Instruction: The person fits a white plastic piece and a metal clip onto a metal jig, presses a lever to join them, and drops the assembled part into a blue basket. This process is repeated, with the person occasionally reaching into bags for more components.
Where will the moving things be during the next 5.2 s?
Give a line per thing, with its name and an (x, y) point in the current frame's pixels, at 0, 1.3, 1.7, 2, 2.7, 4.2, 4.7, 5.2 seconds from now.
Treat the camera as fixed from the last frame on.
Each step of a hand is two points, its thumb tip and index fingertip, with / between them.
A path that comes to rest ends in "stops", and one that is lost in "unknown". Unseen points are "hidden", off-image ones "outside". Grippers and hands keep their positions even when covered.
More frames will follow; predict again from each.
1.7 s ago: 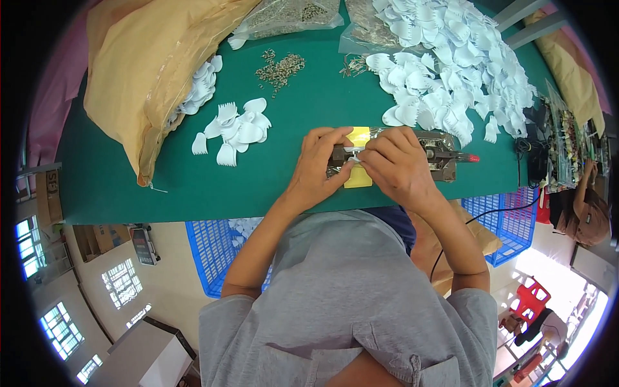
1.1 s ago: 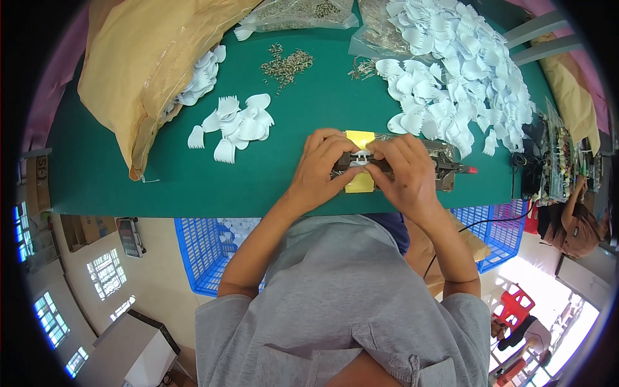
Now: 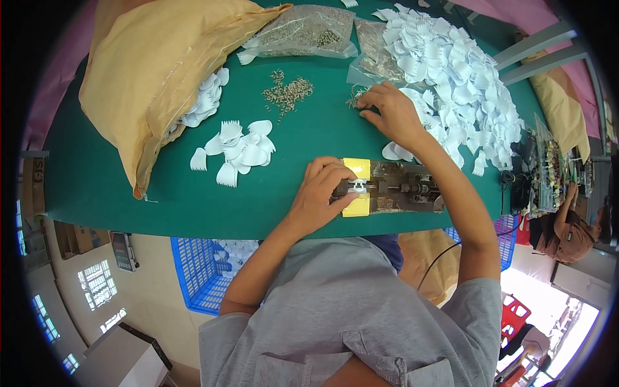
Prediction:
right hand: (365, 114)/(363, 107) (386, 175)/(387, 164) (304, 112)/(304, 103) (311, 114)/(316, 112) (330, 114)/(325, 107) (371, 168)/(370, 165) (366, 185)/(365, 180) (362, 183)/(371, 175)

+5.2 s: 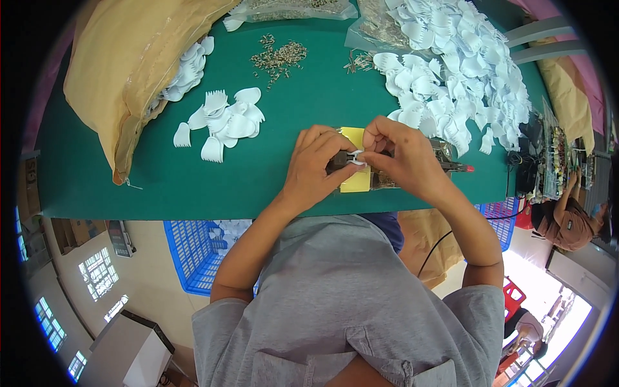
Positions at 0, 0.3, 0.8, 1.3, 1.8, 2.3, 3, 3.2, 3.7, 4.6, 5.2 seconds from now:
white plastic claw clip: (356, 158) (359, 159) (354, 157) (348, 157) (252, 251) hidden hidden hidden hidden hidden hidden
white plastic clip half: hidden hidden hidden hidden hidden (237, 125) (360, 177) (364, 175) (362, 170) (356, 163) (357, 163)
white plastic clip half: hidden hidden hidden hidden hidden hidden (380, 126) (379, 126) (366, 134) (353, 153) (356, 154)
white plastic clip half: hidden hidden hidden hidden hidden hidden (369, 117) (357, 110) stops
white plastic clip half: hidden hidden hidden hidden hidden hidden hidden hidden (383, 118) (378, 94) (378, 94)
left hand: (356, 166)/(350, 152) (357, 166)/(351, 151) (355, 165)/(351, 152) (352, 166)/(345, 155) (262, 264)/(254, 245) (235, 140)/(251, 120) (356, 185)/(359, 175) (354, 179)/(357, 169) (353, 177)/(354, 168) (344, 169)/(340, 136) (349, 170)/(346, 132)
right hand: (362, 156)/(373, 148) (363, 152)/(369, 140) (469, 163)/(464, 161) (483, 134)/(458, 138) (488, 150)/(483, 144) (424, 118)/(421, 102) (390, 124)/(379, 113) (389, 123)/(378, 116) (393, 121)/(380, 94) (365, 156)/(355, 139) (368, 142)/(364, 134)

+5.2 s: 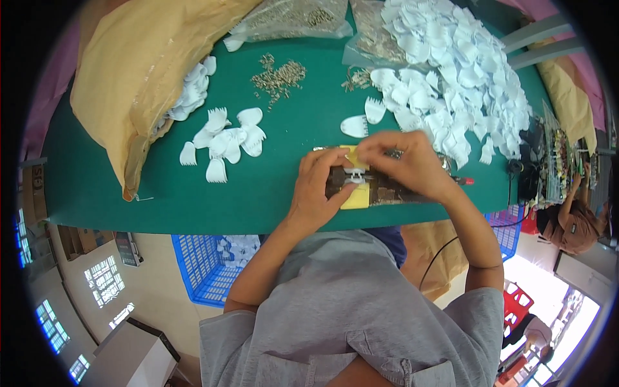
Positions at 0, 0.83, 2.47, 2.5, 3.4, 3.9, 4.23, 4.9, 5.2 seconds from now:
red-handled metal jig lever: (467, 181) (467, 181) (467, 181) (467, 181) (467, 181) (467, 181) (467, 181) (460, 180) (486, 185)
left hand: (349, 186)/(344, 150) (353, 186)/(349, 152) (360, 186)/(355, 169) (360, 186)/(355, 168) (355, 185)/(352, 168) stops
right hand: (366, 159)/(363, 151) (349, 83)/(349, 81) (313, 97)/(312, 91) (308, 93)/(308, 87) (372, 168)/(368, 163) (365, 177)/(362, 174) (362, 176)/(366, 161) (466, 171)/(457, 173) (493, 161)/(487, 159)

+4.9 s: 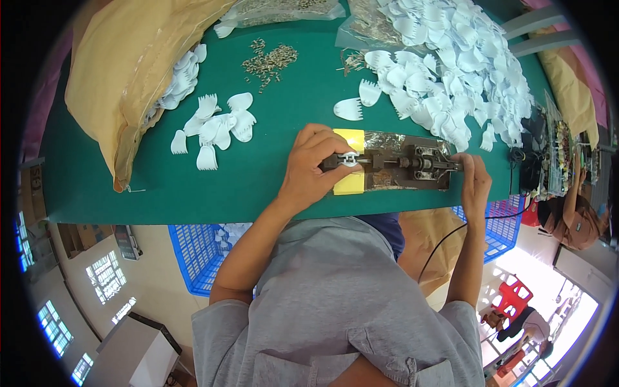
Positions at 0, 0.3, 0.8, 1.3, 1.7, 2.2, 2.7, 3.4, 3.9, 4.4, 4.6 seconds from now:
red-handled metal jig lever: (459, 165) (486, 171) (478, 169) (477, 164) (484, 168) (467, 167) stops
white plastic clip half: (349, 163) (346, 164) (348, 164) (304, 193) hidden hidden hidden hidden hidden hidden hidden
white plastic clip half: (349, 155) (346, 157) (348, 157) (307, 183) hidden hidden hidden hidden hidden hidden hidden
white plastic clip half: (348, 109) (348, 109) (348, 109) (348, 109) (348, 109) (345, 110) (344, 110) (348, 128) (342, 144) (342, 156) (343, 156)
white plastic clip half: hidden hidden hidden hidden hidden hidden (238, 118) (251, 118) (329, 191) (345, 170) (346, 166)
left hand: (354, 168)/(349, 155) (350, 166)/(345, 157) (351, 167)/(348, 155) (309, 193)/(303, 184) (222, 249)/(211, 236) (319, 123)/(329, 103) (242, 124)/(245, 98) (255, 131)/(254, 113) (328, 208)/(332, 192) (339, 177)/(341, 167) (335, 168)/(328, 136)
right hand: (465, 156)/(456, 159) (493, 147)/(487, 144) (508, 143)/(489, 151) (502, 142)/(494, 149) (501, 144)/(488, 143) (356, 120)/(351, 103) (354, 109)/(336, 96) (358, 133)/(355, 125) (350, 149)/(343, 139) (350, 159)/(346, 148) (353, 160)/(347, 150)

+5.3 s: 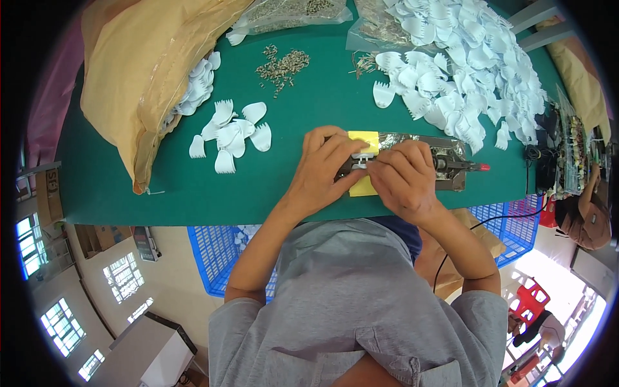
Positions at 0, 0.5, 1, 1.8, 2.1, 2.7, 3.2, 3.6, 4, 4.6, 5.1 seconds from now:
right hand: (375, 175)/(374, 165) (366, 75)/(365, 69) (355, 72)/(358, 68) (380, 139)/(379, 124) (302, 84)/(303, 76) (294, 88)/(306, 82) (352, 107)/(350, 103) (376, 158)/(374, 155) (375, 159)/(373, 156) (372, 163)/(377, 146) (372, 161)/(378, 148)

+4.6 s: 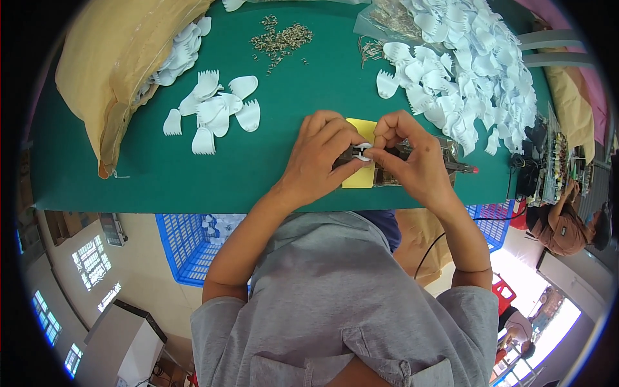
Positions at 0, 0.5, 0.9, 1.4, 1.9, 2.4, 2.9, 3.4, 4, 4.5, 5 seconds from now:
red-handled metal jig lever: (473, 170) (473, 170) (473, 170) (470, 169) (488, 173) (478, 174) stops
white plastic clip half: (387, 84) (387, 84) (387, 84) (387, 84) (387, 84) (387, 84) (387, 84) (374, 86) (356, 146) stops
white plastic clip half: (249, 115) (249, 115) (249, 115) (249, 115) (249, 115) (249, 115) (247, 116) (359, 181) (356, 160) stops
left hand: (360, 164)/(357, 143) (361, 162)/(359, 145) (367, 164)/(356, 148) (357, 159)/(355, 146) (358, 158)/(355, 146) (357, 168)/(349, 155) (245, 147)/(245, 122) (339, 194)/(356, 187) (346, 160)/(357, 134) (346, 164)/(354, 121) (355, 166)/(354, 143)
right hand: (369, 154)/(377, 137) (370, 152)/(378, 139) (413, 134)/(415, 121) (475, 167)/(471, 161) (505, 158)/(495, 171) (499, 155)/(488, 159) (419, 108)/(411, 93) (380, 88)/(373, 82) (363, 155)/(349, 138) (368, 156)/(367, 149) (370, 164)/(374, 157)

